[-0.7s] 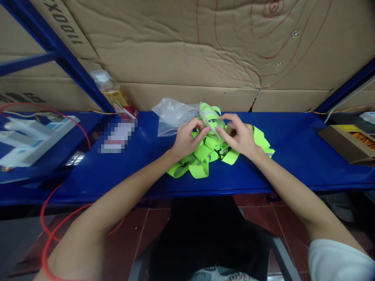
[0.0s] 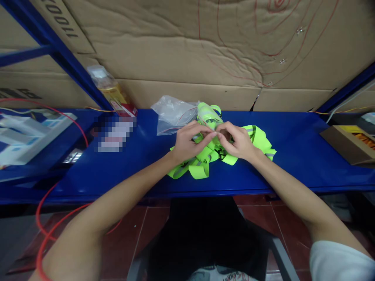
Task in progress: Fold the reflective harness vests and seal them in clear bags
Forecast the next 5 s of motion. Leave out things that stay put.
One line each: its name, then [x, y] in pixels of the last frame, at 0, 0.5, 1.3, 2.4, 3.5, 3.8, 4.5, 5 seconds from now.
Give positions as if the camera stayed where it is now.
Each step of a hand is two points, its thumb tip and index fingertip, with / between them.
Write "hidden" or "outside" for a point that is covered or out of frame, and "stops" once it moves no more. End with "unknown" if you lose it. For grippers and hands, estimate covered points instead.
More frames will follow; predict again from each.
clear plastic zip bag: [209, 117] [210, 116] [210, 116] [211, 119] [177, 104] [179, 107] [181, 113] [181, 109]
neon reflective harness vest: [208, 116] [210, 115] [210, 115] [210, 117] [231, 130] [232, 147] [237, 142] [241, 131]
left hand: [216, 136]/[213, 136] [214, 133]/[213, 137] [214, 134]/[210, 139] [217, 141]/[214, 146] [157, 88]/[156, 102] unknown
right hand: [218, 136]/[215, 135] [216, 136]/[216, 133] [216, 135]/[217, 137] [218, 128]/[220, 118] [260, 96]/[256, 96] [217, 144]/[213, 125] [240, 108]/[240, 110] unknown

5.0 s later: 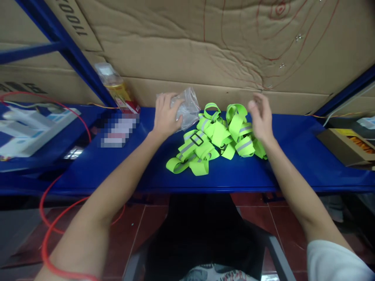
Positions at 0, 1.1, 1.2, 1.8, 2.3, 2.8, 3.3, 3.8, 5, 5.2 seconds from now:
clear plastic zip bag: [183, 108] [175, 107] stops
neon reflective harness vest: [240, 131] [240, 131] [271, 129] [269, 127] stops
neon reflective harness vest: [193, 152] [218, 136] [217, 136] [214, 133] [216, 135] [221, 146] [218, 159] [214, 182] [214, 149] [213, 144]
neon reflective harness vest: [216, 129] [253, 112] [248, 115] [247, 114] [245, 108] stops
left hand: [189, 117]/[186, 103] [214, 145]/[219, 132] [213, 143]/[217, 133] [203, 124]/[206, 118] [206, 120]/[205, 119] [213, 127]/[208, 121] [213, 126]/[211, 122] [210, 166]/[215, 156] [175, 97]/[182, 106] [167, 90]/[171, 100]

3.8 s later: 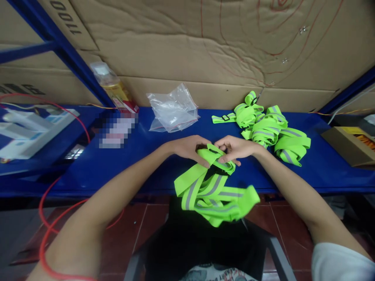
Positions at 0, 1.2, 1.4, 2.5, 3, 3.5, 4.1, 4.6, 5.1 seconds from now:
neon reflective harness vest: [213, 183] [214, 150] [212, 144] [216, 151] [221, 151] [221, 147] [213, 150] [207, 147] [206, 146]
left hand: [209, 167]/[214, 156] [173, 96]/[180, 106] [163, 89]/[169, 99] [176, 101]/[172, 115] [182, 93]/[184, 107] [175, 90]/[172, 91] [176, 98]/[166, 90] [168, 84]/[162, 92] [168, 87]/[163, 104]
right hand: [219, 165]/[218, 157] [246, 103]/[240, 104] [265, 93]/[252, 102] [273, 92]/[263, 111] [269, 94]/[259, 111] unknown

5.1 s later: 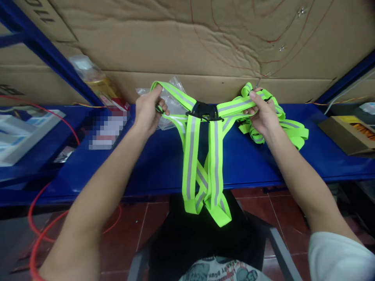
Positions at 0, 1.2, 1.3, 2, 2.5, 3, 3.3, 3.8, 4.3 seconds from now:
neon reflective harness vest: [203, 142] [198, 148] [198, 148] [200, 155] [202, 161] stops
left hand: [159, 80]/[156, 99] [152, 89]/[159, 85] [155, 92]/[161, 86] [186, 112]/[193, 104] [202, 140]/[209, 135] [204, 144]/[205, 135] [210, 137]/[209, 131] [208, 131]/[203, 129] [197, 138]/[202, 123]
right hand: [249, 91]/[255, 94] [271, 85]/[262, 86] [268, 86]/[260, 86] [230, 110]/[234, 83] [227, 118]/[223, 100] [212, 144]/[201, 118] [210, 144]/[203, 116] [210, 144]/[209, 114] [208, 147]/[203, 126]

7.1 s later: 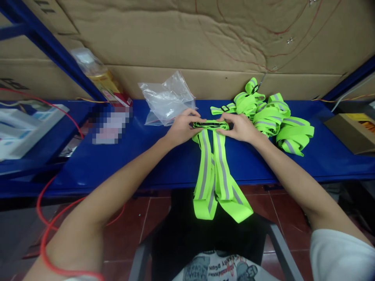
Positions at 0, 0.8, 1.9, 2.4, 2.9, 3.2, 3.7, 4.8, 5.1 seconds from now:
neon reflective harness vest: [213, 156] [214, 157] [220, 146] [216, 136] [216, 135] [217, 135] [214, 132] [207, 121] [208, 124]
left hand: [205, 128]/[205, 122] [199, 137]/[204, 126] [208, 132]/[211, 130] [205, 131]/[208, 117] [203, 130]/[210, 126] [207, 139]/[212, 137] [208, 141]/[215, 116] [203, 116]/[204, 112] [204, 121]/[203, 111]
right hand: [217, 131]/[219, 125] [216, 135]/[217, 121] [221, 136]/[218, 119] [218, 133]/[217, 118] [219, 141]/[212, 122] [221, 137]/[218, 121] [217, 139]/[216, 120] [221, 129]/[222, 113] [218, 130]/[221, 113]

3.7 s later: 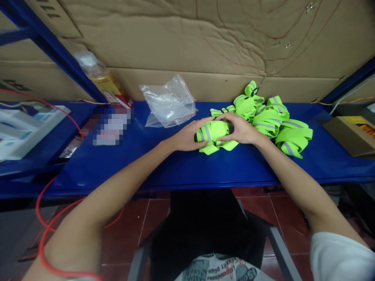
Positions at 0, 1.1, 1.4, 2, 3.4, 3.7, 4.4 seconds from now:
neon reflective harness vest: [213, 134] [207, 123] [207, 126] [208, 127] [212, 125] [214, 124] [212, 131]
left hand: [208, 143]/[214, 118] [203, 119]/[203, 114] [204, 123]/[203, 114] [205, 126]/[205, 114] [206, 134]/[201, 117] [205, 128]/[203, 118] [209, 140]/[201, 126]
right hand: [216, 141]/[215, 123] [220, 131]/[221, 115] [218, 133]/[220, 115] [222, 131]/[218, 128] unknown

